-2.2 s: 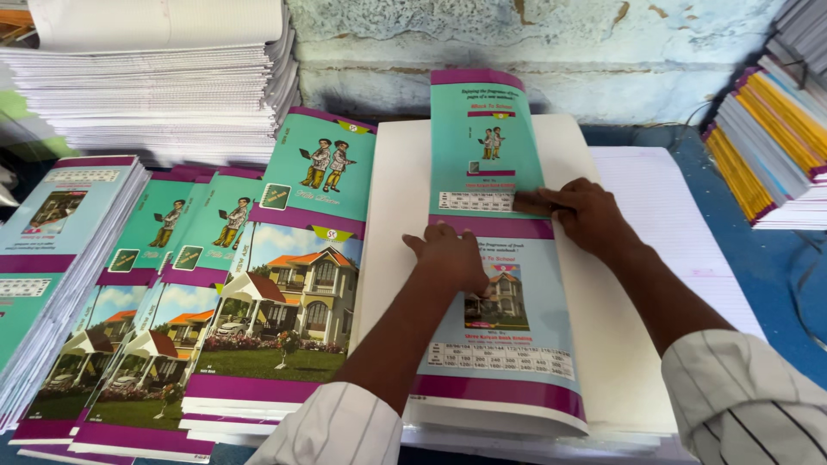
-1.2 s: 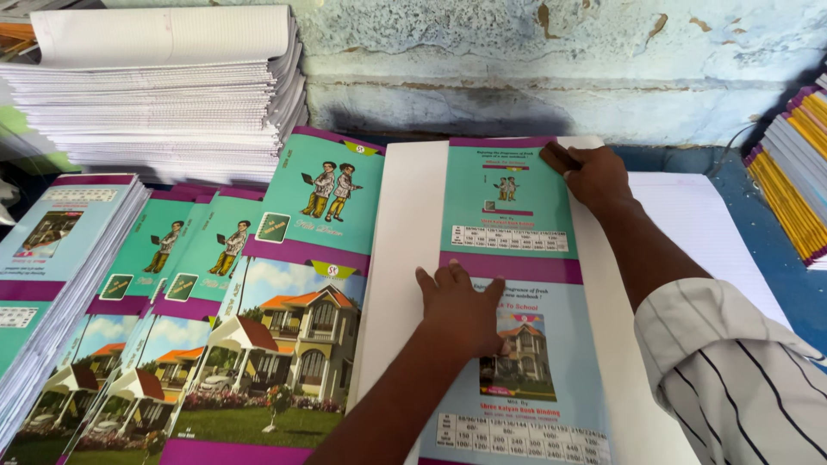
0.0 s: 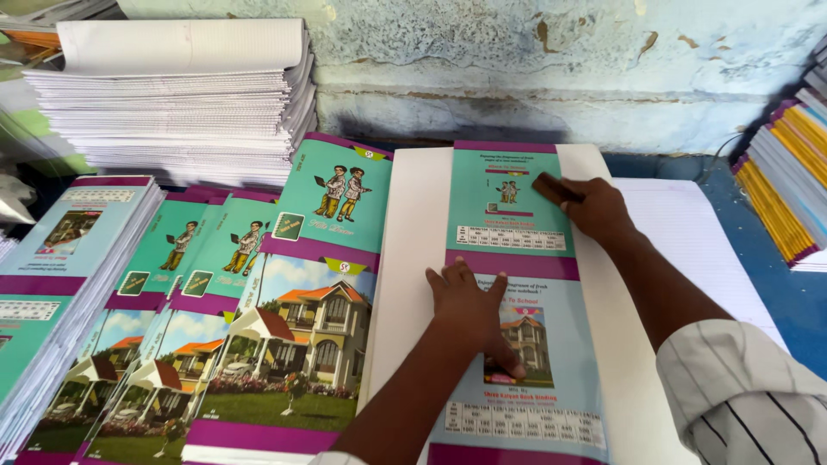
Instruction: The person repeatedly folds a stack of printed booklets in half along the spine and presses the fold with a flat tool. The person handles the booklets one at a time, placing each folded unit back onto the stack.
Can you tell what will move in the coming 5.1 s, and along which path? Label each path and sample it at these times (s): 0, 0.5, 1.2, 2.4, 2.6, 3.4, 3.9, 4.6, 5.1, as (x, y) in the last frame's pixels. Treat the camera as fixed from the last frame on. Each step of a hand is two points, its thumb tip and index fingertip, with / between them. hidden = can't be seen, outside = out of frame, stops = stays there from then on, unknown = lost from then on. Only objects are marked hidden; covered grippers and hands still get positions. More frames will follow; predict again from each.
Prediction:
flat brown wooden tool: (561, 192) (567, 232) (576, 302) (610, 445) (616, 460) (639, 414) (732, 411) (715, 404) (715, 404)
teal and purple printed booklet: (514, 274) (514, 268) (514, 272) (524, 281) (525, 284) (525, 284) (525, 286) (525, 304) (480, 302)
left hand: (515, 383)/(497, 270) (519, 364)/(495, 263) (518, 357)/(489, 261) (516, 358)/(472, 271) (518, 361)/(473, 279) (519, 360)/(473, 283) (516, 357)/(479, 294) (605, 406)/(538, 322) (559, 388)/(496, 342)
right hand: (563, 206)/(563, 178) (580, 247)/(573, 218) (590, 316)/(571, 286) (634, 462)/(596, 423) outside/(601, 436) (655, 435)/(633, 391) (745, 414)/(736, 368) (681, 392)/(683, 366) (659, 402)/(682, 358)

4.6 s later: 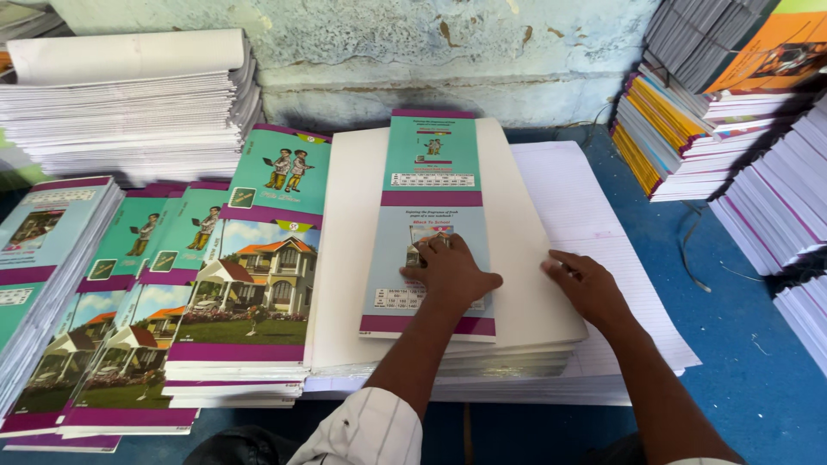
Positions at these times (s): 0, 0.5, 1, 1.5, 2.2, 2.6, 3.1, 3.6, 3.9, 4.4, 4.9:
teal and purple printed booklet: (430, 217) (393, 214) (346, 203) (285, 213) (260, 228) stops
teal and purple printed booklet: hidden hidden hidden (430, 234) (430, 234) (436, 235) (438, 231) (440, 229) (456, 232) (493, 237) (476, 232)
left hand: (494, 285)/(446, 237) (456, 270)/(414, 252) (381, 235)/(371, 238) (268, 218)/(267, 217) (197, 276)/(188, 262) (332, 282)/(311, 266) (348, 286)/(317, 266) (334, 271)/(332, 268) (352, 273)/(336, 259) (392, 280)/(374, 264) (401, 277)/(381, 265)
right hand: (544, 266)/(551, 255) (535, 280)/(554, 253) (533, 277)/(552, 250) (533, 275)/(548, 259) (532, 276)/(545, 261) (534, 278)/(550, 254) (554, 262)/(557, 250) (555, 269)/(559, 250) (574, 265)/(578, 245) (611, 226)/(590, 203) (565, 222)/(555, 196)

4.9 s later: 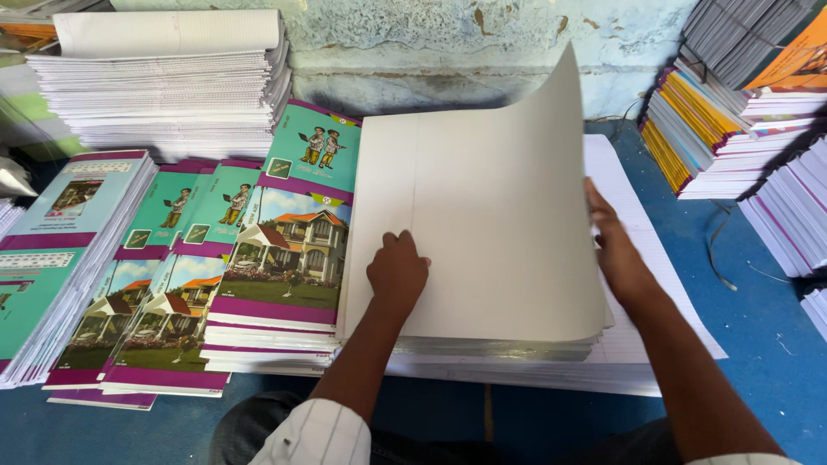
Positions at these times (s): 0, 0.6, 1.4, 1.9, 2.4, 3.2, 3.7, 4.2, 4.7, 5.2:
teal and purple printed booklet: (504, 220) (503, 192) (470, 187) (470, 192) stops
left hand: (427, 261)/(408, 248) (443, 233)/(444, 240) (434, 217)/(436, 231) (428, 218)/(432, 232) (431, 229)/(417, 240) (414, 232)/(408, 230) (434, 233)/(432, 222) (440, 247)/(437, 219) (440, 249)/(438, 226) (461, 260)/(439, 227)
right hand: (600, 209)/(589, 184) (472, 248)/(484, 201) (443, 250)/(445, 216) (472, 179)/(482, 158) (473, 199)/(480, 174) (465, 204)/(473, 177) (464, 206)/(471, 180) (465, 213)/(473, 185) (465, 217)/(473, 193) (486, 204)/(489, 193)

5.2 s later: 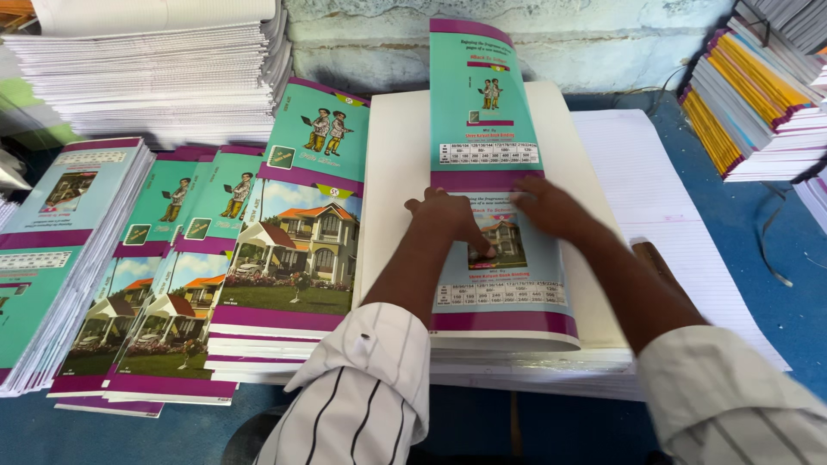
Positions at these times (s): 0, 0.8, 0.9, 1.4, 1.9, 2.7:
flat brown wooden tool: (656, 269) (656, 269) (668, 286) (670, 254) (534, 210) (524, 142)
left hand: (487, 261)/(461, 221) (489, 263)/(460, 210) (490, 263)/(459, 208) (491, 263)/(461, 204) (486, 263)/(466, 204) (486, 265)/(468, 207)
right hand: (514, 195)/(515, 181) (671, 300)/(680, 287) (665, 288)/(673, 279) (663, 263)/(674, 256) (557, 224)/(535, 198) (544, 165)/(529, 142)

